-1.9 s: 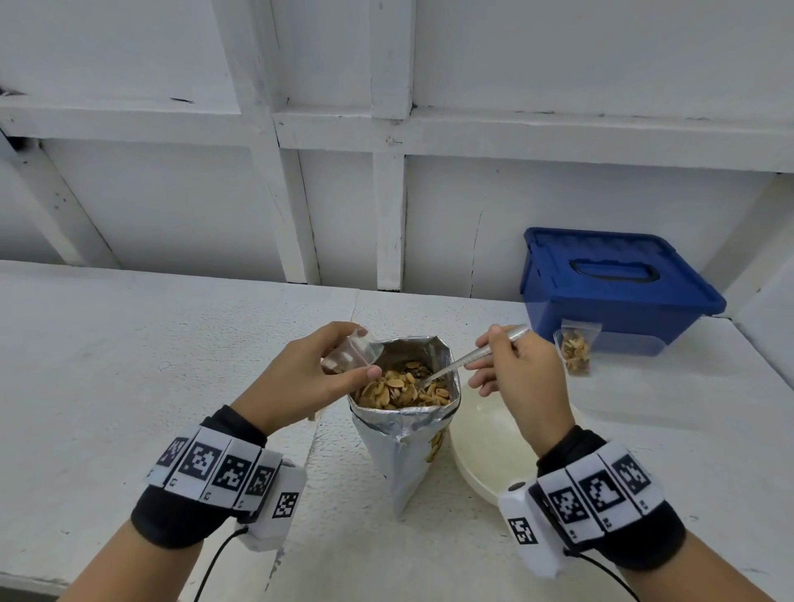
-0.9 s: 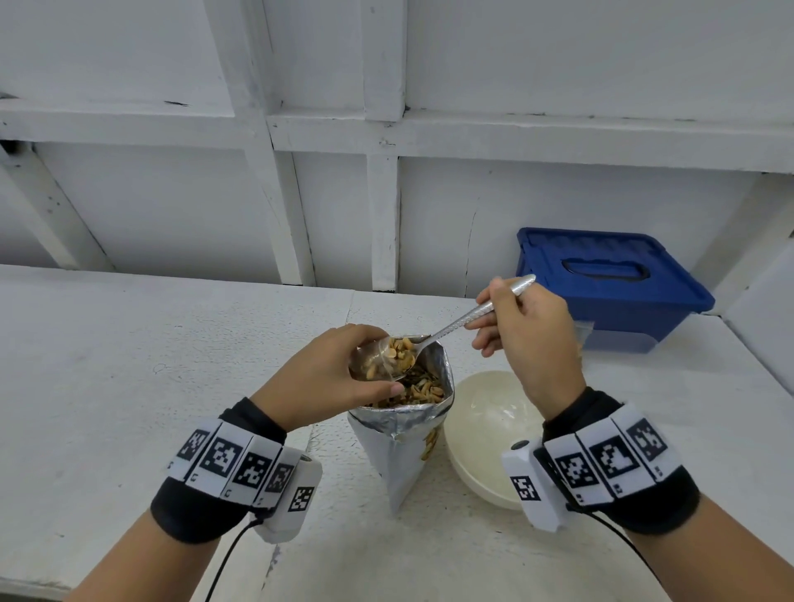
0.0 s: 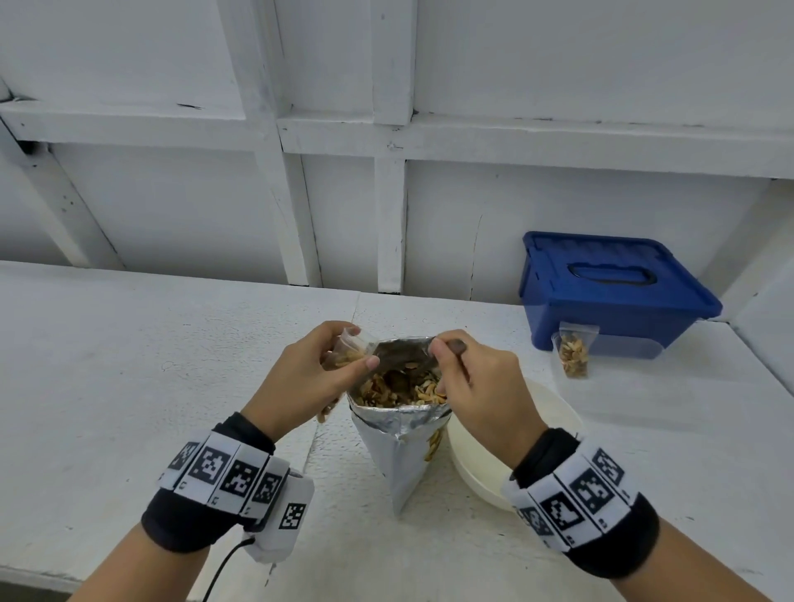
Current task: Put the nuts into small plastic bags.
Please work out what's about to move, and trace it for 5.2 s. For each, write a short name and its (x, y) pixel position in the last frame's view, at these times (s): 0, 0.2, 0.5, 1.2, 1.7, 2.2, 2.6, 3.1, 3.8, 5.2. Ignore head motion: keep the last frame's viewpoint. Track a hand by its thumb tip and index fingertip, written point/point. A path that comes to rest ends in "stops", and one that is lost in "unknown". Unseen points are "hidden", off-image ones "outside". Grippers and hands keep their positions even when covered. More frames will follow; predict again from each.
metal spoon: (434, 361) (428, 372) (449, 360) (470, 309) (481, 278) (448, 368) stops
small clear zip bag: (345, 361) (347, 361) (347, 359) (372, 350) (346, 347) (364, 321) (409, 304) (422, 320) (607, 321) (585, 366)
left hand: (375, 362)/(363, 328) (377, 363)/(366, 328) (387, 365)/(368, 330) (400, 370)/(394, 327) (375, 346)/(366, 313) (386, 317)/(378, 295) (434, 278)/(389, 266) (414, 285)/(416, 291) (328, 369)/(323, 362) (335, 402)/(317, 369)
right hand: (437, 344)/(427, 351) (439, 338)/(429, 359) (485, 322)/(469, 342) (516, 262)/(499, 283) (524, 243)/(506, 252) (471, 338)/(476, 343) (399, 339)/(417, 316) (435, 306)/(428, 292) (633, 310)/(627, 309) (501, 431)/(499, 439)

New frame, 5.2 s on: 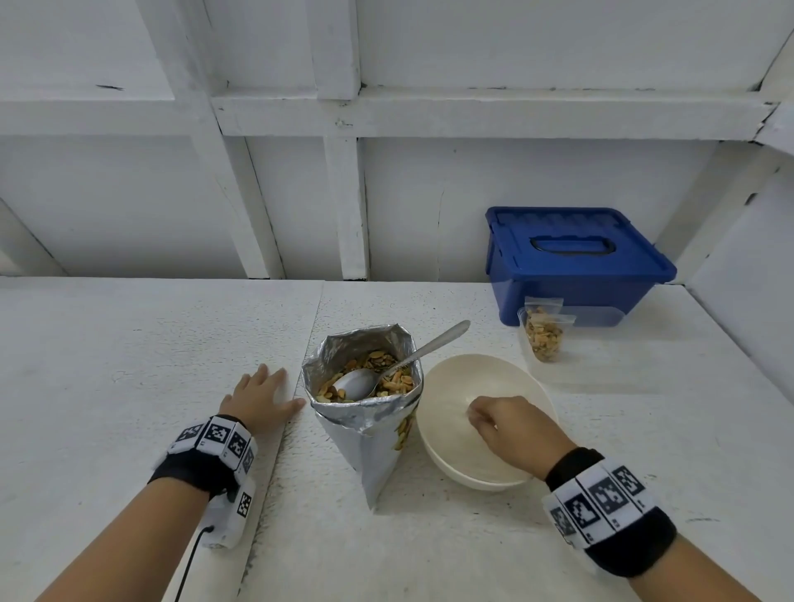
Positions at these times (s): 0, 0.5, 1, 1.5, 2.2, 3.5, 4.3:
metal spoon: (404, 362) (404, 362) (404, 362) (404, 362) (404, 362) (399, 355) (429, 318)
small clear zip bag: hidden (504, 248) (371, 318) (369, 338) (334, 355) (311, 354) (326, 362)
left hand: (303, 397)/(283, 365) (335, 296)/(327, 261) (410, 346)/(392, 270) (404, 379)/(383, 289) (366, 374)/(356, 319) (340, 378)/(332, 316) (357, 387)/(347, 334)
right hand: (470, 412)/(470, 420) (513, 260)/(501, 271) (385, 322)/(370, 334) (395, 317)/(390, 309) (405, 328)/(382, 314) (431, 306)/(418, 330) (481, 268)/(461, 291)

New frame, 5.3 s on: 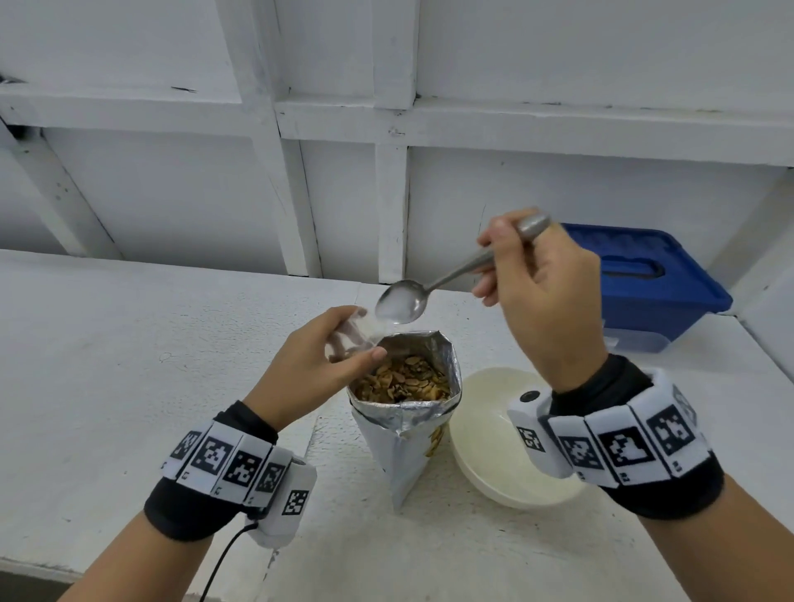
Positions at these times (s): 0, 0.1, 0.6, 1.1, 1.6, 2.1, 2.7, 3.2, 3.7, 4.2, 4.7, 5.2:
metal spoon: (462, 269) (468, 288) (444, 361) (460, 351) (482, 325) (449, 318) (461, 301) (430, 355) (470, 347) (463, 305) (476, 282) (435, 374)
small clear zip bag: (352, 338) (342, 340) (351, 351) (349, 350) (373, 360) (379, 358) (341, 344) (345, 351) (350, 351) (370, 350) (341, 345) (353, 322)
left hand: (387, 351)/(368, 312) (376, 351)/(362, 313) (395, 362)/(374, 320) (385, 363)/(372, 318) (405, 389)/(393, 328) (411, 382)/(397, 328) (370, 351)/(362, 313) (378, 359)/(374, 323) (378, 365)/(376, 320) (408, 371)/(392, 318) (370, 337)/(362, 307) (375, 298)/(357, 281)
right hand: (500, 220)/(481, 235) (502, 244)/(486, 258) (451, 323)/(441, 346) (500, 309)/(483, 329) (530, 284)/(511, 302) (485, 272)/(469, 294) (488, 259)/(475, 272) (437, 324)/(429, 346) (514, 305)/(497, 324) (507, 250)/(491, 274) (514, 232)/(498, 250) (470, 315)/(480, 305)

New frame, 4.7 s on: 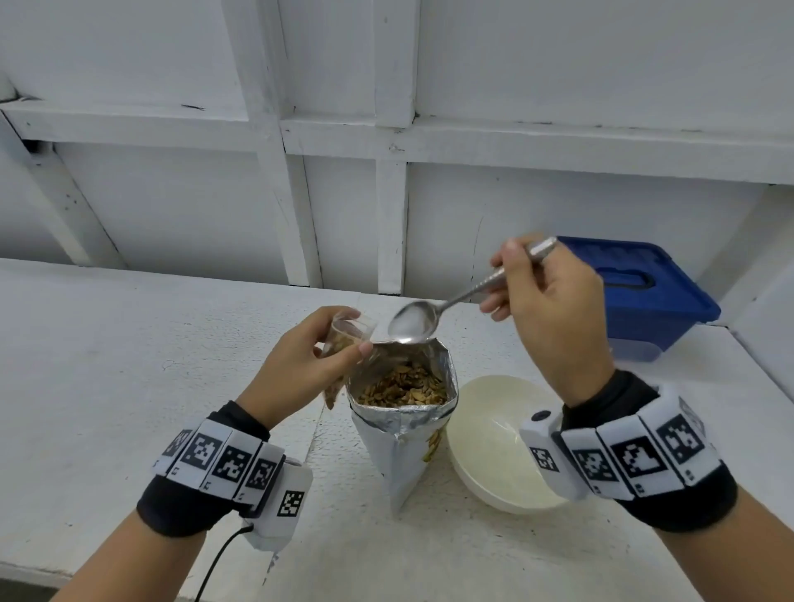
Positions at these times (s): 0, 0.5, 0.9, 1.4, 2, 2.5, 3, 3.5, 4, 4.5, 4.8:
metal spoon: (471, 290) (434, 380) (434, 380) (434, 380) (434, 380) (434, 380) (434, 380) (434, 380) (434, 380) (434, 380) hidden
small clear zip bag: (344, 349) (355, 326) (403, 317) (445, 323) (604, 357) (587, 369) (588, 376) stops
small clear zip bag: hidden hidden hidden hidden hidden hidden hidden hidden (458, 295) (408, 328) (421, 354)
left hand: (370, 343)/(363, 314) (375, 305)/(359, 289) (433, 299)/(397, 280) (429, 301)/(423, 298) (323, 403)/(315, 377) (332, 415)/(322, 383) (333, 416)/(325, 385) (330, 405)/(324, 389) (439, 318)/(420, 262) (442, 345)/(413, 271) (461, 385)/(445, 289)
right hand: (506, 243)/(492, 260) (466, 323)/(475, 313) (403, 342)/(405, 325) (469, 298)/(460, 295) (629, 344)/(618, 343) (584, 361)/(585, 343) (499, 448)/(496, 453) (537, 395)/(534, 407) (482, 313)/(479, 305) (453, 338)/(443, 336) (430, 346)/(413, 344)

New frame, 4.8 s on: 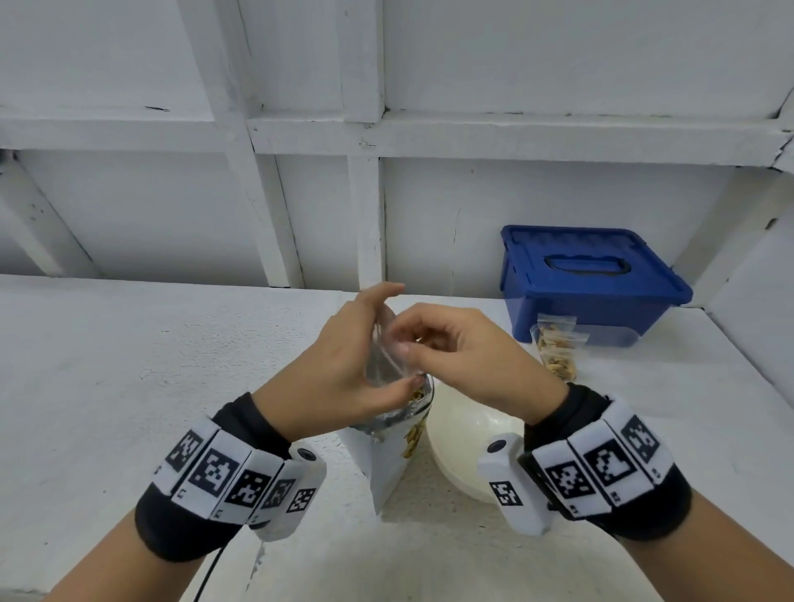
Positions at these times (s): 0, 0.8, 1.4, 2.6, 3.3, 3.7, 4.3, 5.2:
metal spoon: hidden hidden (418, 348) (445, 352) (431, 331) (409, 292) (392, 367) (455, 325)
small clear zip bag: (387, 351) (341, 363) (318, 364) (323, 365) (352, 366) (333, 352) (324, 356) (335, 360)
left hand: (427, 380)/(410, 285) (377, 381)/(366, 335) (347, 376)/(344, 343) (349, 393)/(346, 338) (385, 390)/(373, 342) (376, 363)/(354, 326) (353, 365)/(343, 334) (364, 385)/(358, 333)
right hand: (397, 343)/(378, 342) (393, 338)/(369, 327) (440, 313)/(429, 320) (489, 308)/(473, 327) (469, 284)/(452, 304) (435, 237)/(426, 255) (383, 347)/(382, 358) (500, 280)/(483, 298)

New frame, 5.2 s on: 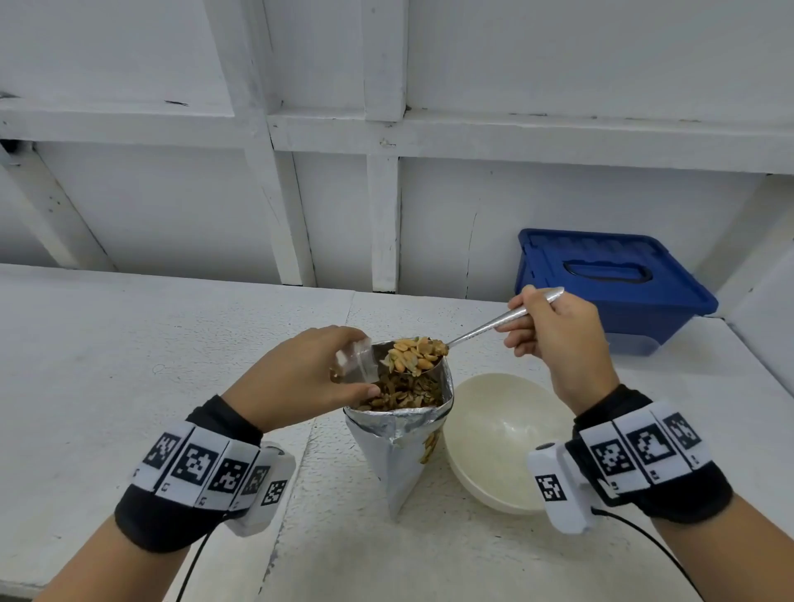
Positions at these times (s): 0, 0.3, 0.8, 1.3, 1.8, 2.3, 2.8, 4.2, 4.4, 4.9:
metal spoon: (476, 330) (447, 325) (465, 287) (416, 380) (456, 360) (458, 325) (456, 275) (427, 385) stops
small clear zip bag: (356, 364) (373, 361) (344, 348) (344, 362) (346, 363) (366, 360) (352, 346) (405, 343) (420, 344) (641, 323)
left hand: (386, 390)/(378, 336) (402, 381)/(390, 331) (368, 355)/(359, 326) (374, 370)/(364, 340) (374, 379)/(369, 335) (401, 392)/(387, 331) (385, 352)/(369, 321) (415, 309)/(412, 315) (418, 295)/(412, 303) (309, 369)/(307, 360)
right hand: (526, 286)/(508, 304) (490, 274)/(473, 295) (503, 229)/(488, 248) (422, 350)/(414, 365) (500, 314)/(485, 334) (504, 274)/(487, 296) (495, 222)/(481, 236) (418, 323)/(418, 314) (438, 312)/(431, 315) (672, 310)/(662, 308)

